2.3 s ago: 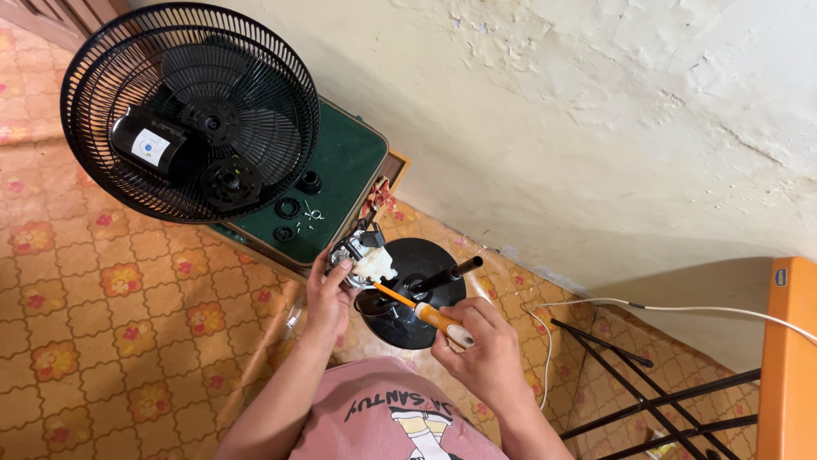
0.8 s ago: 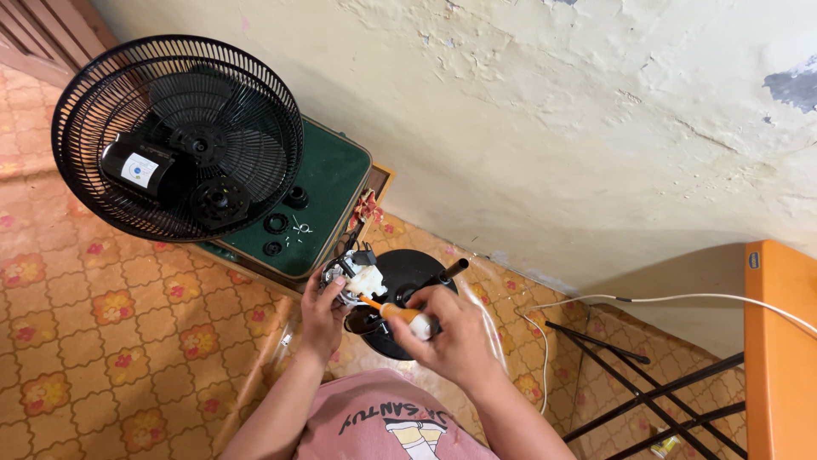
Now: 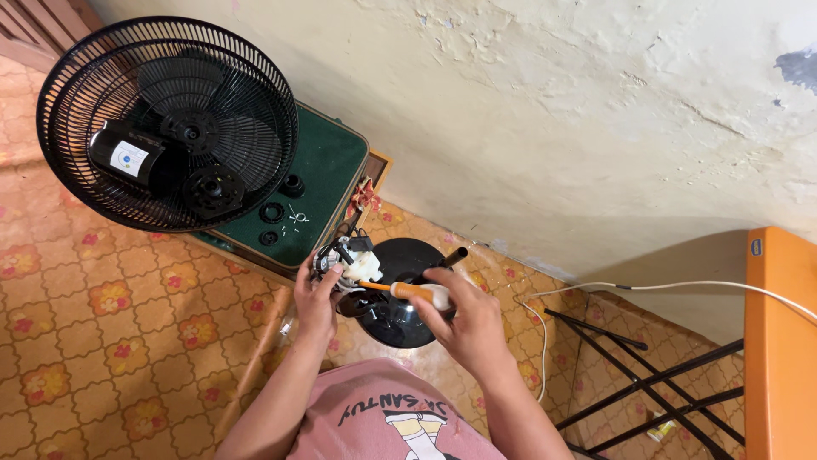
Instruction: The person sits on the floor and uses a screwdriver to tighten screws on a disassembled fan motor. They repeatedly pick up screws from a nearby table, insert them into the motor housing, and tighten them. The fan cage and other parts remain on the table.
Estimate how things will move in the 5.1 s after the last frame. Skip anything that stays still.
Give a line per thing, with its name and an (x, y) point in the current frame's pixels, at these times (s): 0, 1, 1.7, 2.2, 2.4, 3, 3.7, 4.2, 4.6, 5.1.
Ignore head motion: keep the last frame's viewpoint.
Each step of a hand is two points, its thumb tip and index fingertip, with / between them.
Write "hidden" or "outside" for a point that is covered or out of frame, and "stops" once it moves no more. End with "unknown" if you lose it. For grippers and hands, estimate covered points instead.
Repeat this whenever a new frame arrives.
right hand: (416, 302)/(429, 274) (417, 289)/(440, 278) (428, 317)/(446, 274) (422, 319)/(439, 280) (407, 317)/(422, 291) (405, 305)/(418, 278) (402, 302)/(416, 277) (417, 290)/(441, 280) (419, 309)/(439, 285) (413, 315)/(425, 283)

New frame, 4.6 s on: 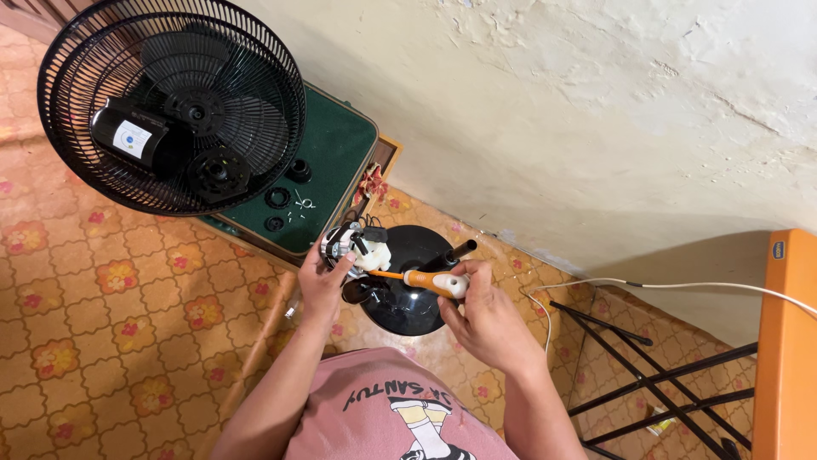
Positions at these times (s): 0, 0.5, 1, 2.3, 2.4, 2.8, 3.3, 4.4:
orange and white screwdriver: (415, 277) (412, 281) (415, 276) (419, 283) (419, 283) (414, 281) (418, 297) (413, 281)
left hand: (351, 255)/(337, 232) (350, 255)/(338, 234) (348, 255)/(335, 234) (357, 256)/(351, 238) (359, 256)/(353, 237) (352, 253)/(346, 238) (352, 249)/(347, 234) (347, 248)/(336, 222)
right hand: (438, 301)/(459, 278) (434, 308)/(448, 276) (432, 289)/(457, 254) (420, 288)/(451, 269) (417, 287)/(447, 268) (433, 305)/(431, 269) (419, 319)/(447, 269) (433, 310)/(450, 283)

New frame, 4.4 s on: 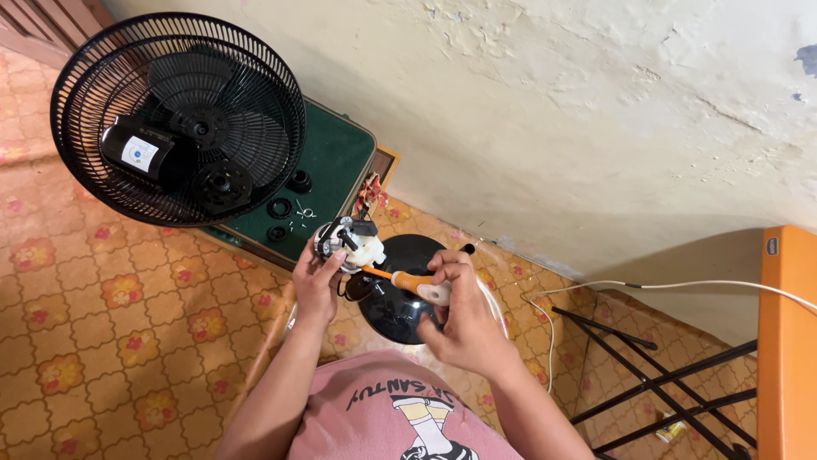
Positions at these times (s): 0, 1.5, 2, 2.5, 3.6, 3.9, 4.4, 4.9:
orange and white screwdriver: (402, 280) (397, 279) (397, 273) (385, 292) (394, 291) (398, 284) (398, 284) (390, 288)
fan motor with white gearbox: (351, 248) (351, 248) (353, 249) (361, 256) (372, 260) (360, 257) (355, 253) (352, 258)
left hand: (341, 253)/(330, 229) (339, 253)/(328, 229) (342, 255)/(332, 234) (344, 257)/(350, 237) (359, 258)/(358, 241) (347, 255)/(345, 241) (342, 253)/(332, 235) (339, 257)/(330, 238)
right hand: (423, 308)/(437, 281) (413, 303)/(437, 278) (403, 291)/(421, 265) (388, 329)/(395, 296) (387, 307)/(413, 285) (414, 305)/(418, 282) (412, 307)/(419, 285) (402, 306)/(411, 287)

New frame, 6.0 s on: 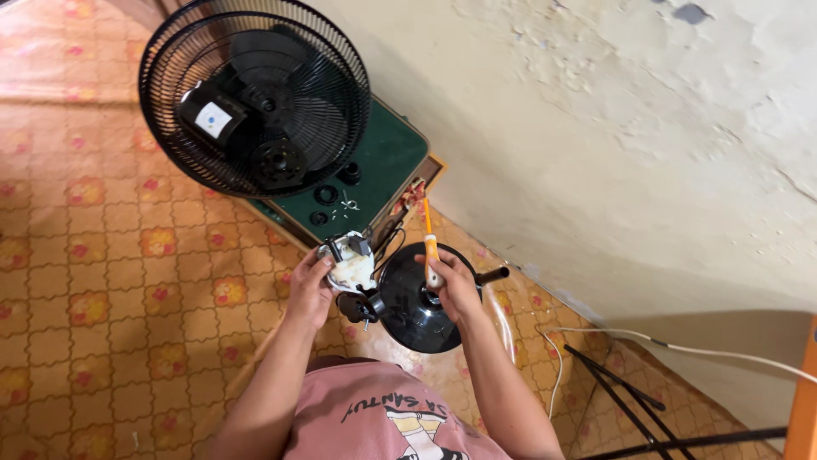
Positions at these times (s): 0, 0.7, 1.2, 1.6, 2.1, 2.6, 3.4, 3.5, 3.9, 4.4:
orange and white screwdriver: (430, 243) (381, 169) (379, 176) stops
fan motor with white gearbox: (350, 266) (307, 298) (301, 293) (305, 293) (324, 279) (392, 282) (462, 299) (466, 296) (483, 279) (488, 274)
left hand: (327, 258)/(335, 246) (284, 294)/(288, 274) (279, 288)/(286, 273) (286, 288)/(290, 272) (302, 275)/(305, 256) (372, 268)/(381, 249) (455, 271)/(460, 261) (461, 267)/(465, 265) (475, 347)/(468, 282) (478, 327)/(474, 290)
right hand: (434, 260)/(428, 253) (379, 184)/(391, 172) (371, 190)/(392, 183) (374, 177)/(395, 185) (387, 186)/(388, 187) (417, 298)/(412, 273) (487, 303)/(471, 295) (489, 301)/(474, 293) (502, 288)/(492, 277) (509, 285)/(500, 268)

